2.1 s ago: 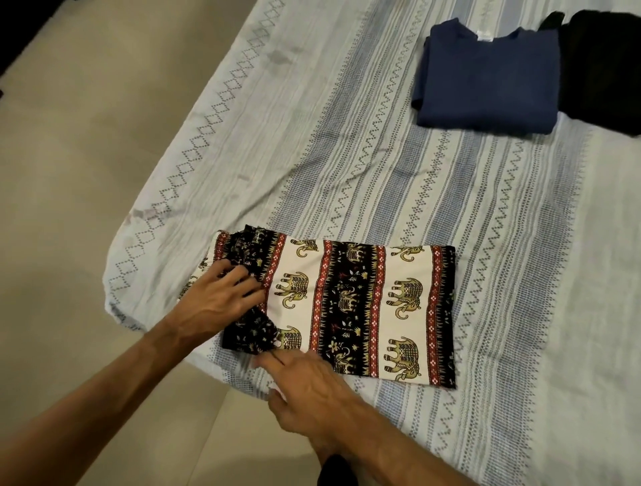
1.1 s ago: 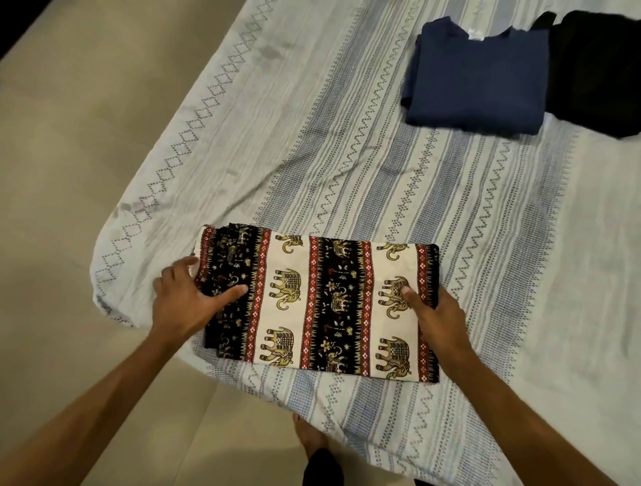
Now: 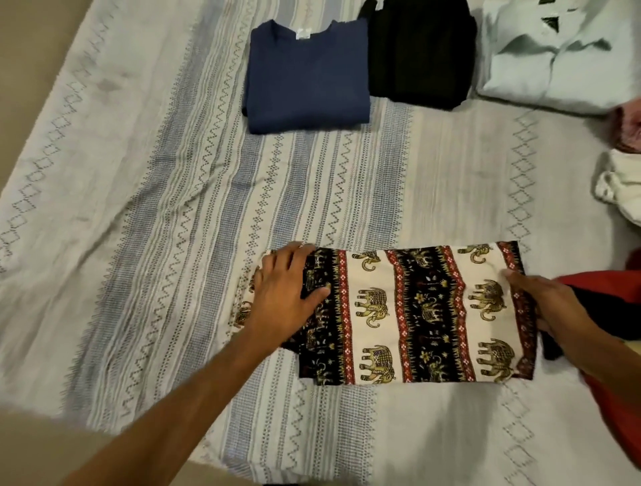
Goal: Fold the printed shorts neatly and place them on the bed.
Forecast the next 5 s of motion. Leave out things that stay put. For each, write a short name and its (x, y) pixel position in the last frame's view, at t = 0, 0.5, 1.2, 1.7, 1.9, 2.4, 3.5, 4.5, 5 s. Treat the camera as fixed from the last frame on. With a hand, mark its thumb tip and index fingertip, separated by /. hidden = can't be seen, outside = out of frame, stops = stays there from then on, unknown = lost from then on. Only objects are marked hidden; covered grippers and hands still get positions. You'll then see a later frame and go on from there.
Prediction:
elephant print shorts: (396, 314) (397, 309) (392, 307) (314, 303) (318, 304) (325, 307) (323, 298) (397, 241) (401, 242)
left hand: (326, 284)/(311, 248) (321, 246)/(317, 241) (351, 322)/(356, 279) (255, 257)/(297, 273) (302, 295)/(287, 279) (290, 300)/(273, 293) (268, 288)/(271, 292) (265, 284)/(271, 286) (359, 250)/(346, 239)
right hand: (506, 275)/(504, 283) (502, 259)/(499, 262) (501, 254)/(504, 258) (286, 292)/(303, 301) (304, 383)/(312, 376) (356, 276)/(380, 268) (352, 258)/(360, 247) (349, 308)/(356, 273) (426, 282)/(436, 277)

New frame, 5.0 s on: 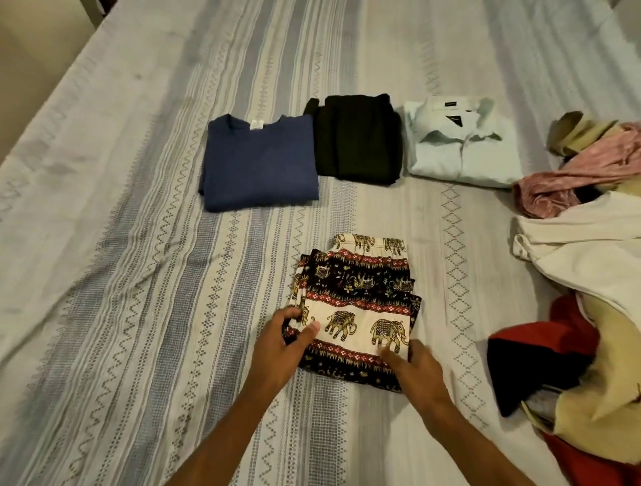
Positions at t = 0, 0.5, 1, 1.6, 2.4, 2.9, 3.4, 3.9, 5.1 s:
elephant print shorts: (356, 311) (347, 365) (346, 364) (343, 371) (303, 310) (214, 253) (210, 274) (214, 287) (337, 218)
left hand: (316, 324)/(303, 312) (307, 388)/(284, 363) (342, 303)/(314, 298) (341, 326)/(314, 308) (280, 327)/(263, 296) (160, 279)/(143, 248) (160, 302)/(148, 294) (165, 316)/(165, 329) (351, 161)/(316, 144)
right hand: (383, 349)/(393, 341) (388, 400)/(386, 392) (380, 302)/(385, 299) (381, 355)/(389, 321) (302, 319)/(306, 308) (228, 267)/(235, 253) (240, 297)/(251, 277) (262, 320)/(264, 315) (381, 182)/(380, 189)

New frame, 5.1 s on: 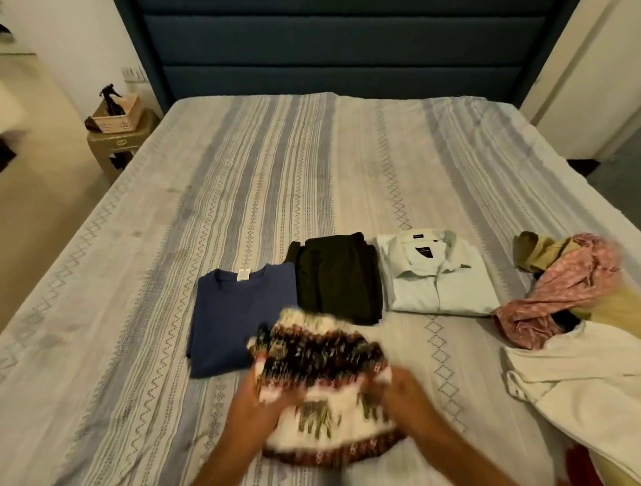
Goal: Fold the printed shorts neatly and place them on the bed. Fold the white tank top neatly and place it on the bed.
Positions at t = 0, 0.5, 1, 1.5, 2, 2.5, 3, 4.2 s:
elephant print shorts: (322, 386) (362, 283) stops
white tank top: (586, 386) (586, 386) (586, 386) (586, 386) (594, 391) outside outside outside
left hand: (324, 369)/(292, 336) (308, 311)/(288, 308) outside/(399, 468) outside outside (486, 471)/(476, 479) outside/(447, 477) (480, 485)/(436, 451)
right hand: (357, 372)/(358, 374) (385, 330)/(387, 333) outside outside outside outside outside outside/(556, 469)

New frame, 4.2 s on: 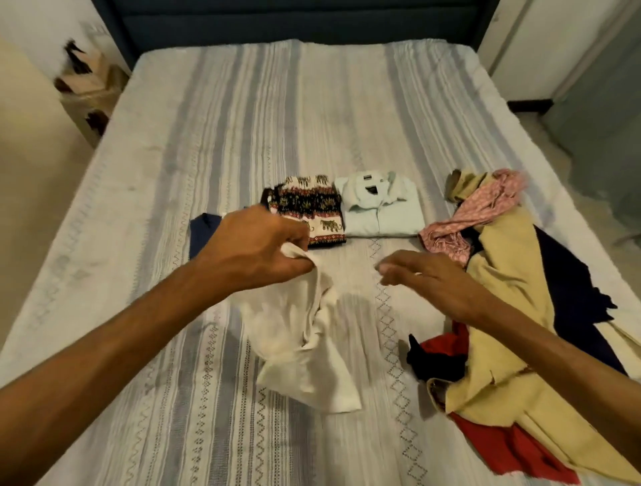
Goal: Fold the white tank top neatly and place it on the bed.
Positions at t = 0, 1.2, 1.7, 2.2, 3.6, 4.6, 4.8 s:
white tank top: (298, 331) (302, 170) (252, 192) (226, 258) (230, 159) outside outside

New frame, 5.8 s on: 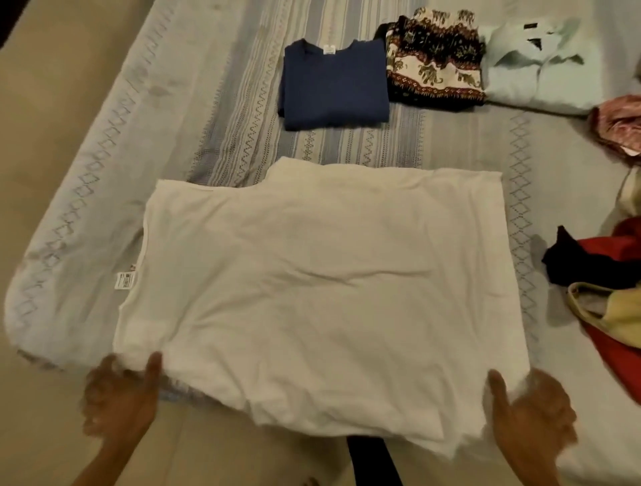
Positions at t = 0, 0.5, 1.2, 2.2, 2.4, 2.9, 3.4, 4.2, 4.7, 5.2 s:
white tank top: (325, 296) (331, 306) (338, 314) (343, 326) (344, 327) (345, 334) (366, 310) (376, 290) (344, 288) (305, 287)
left hand: (155, 358)/(121, 373) (207, 388)/(217, 395) (251, 451)/(252, 459) (233, 459)/(236, 463) (232, 461)/(236, 465) (229, 461)/(238, 467) (434, 461)/(434, 478) (498, 483)/outside unknown
right hand: (495, 379)/(534, 390) (534, 470)/(529, 459) outside outside outside outside (518, 228)/(526, 211) (519, 182)/(518, 177) unknown

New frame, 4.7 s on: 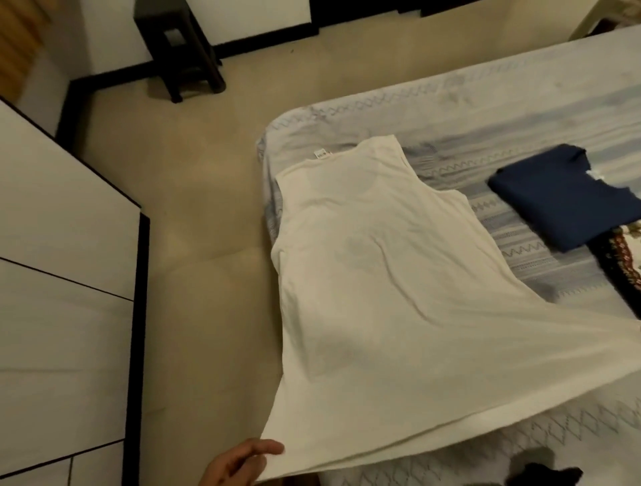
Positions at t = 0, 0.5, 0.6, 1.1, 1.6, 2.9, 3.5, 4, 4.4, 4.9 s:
white tank top: (386, 280) (372, 250) (370, 250) (373, 253) (375, 248) (613, 75) (421, 348) (419, 357) (507, 215) (566, 78)

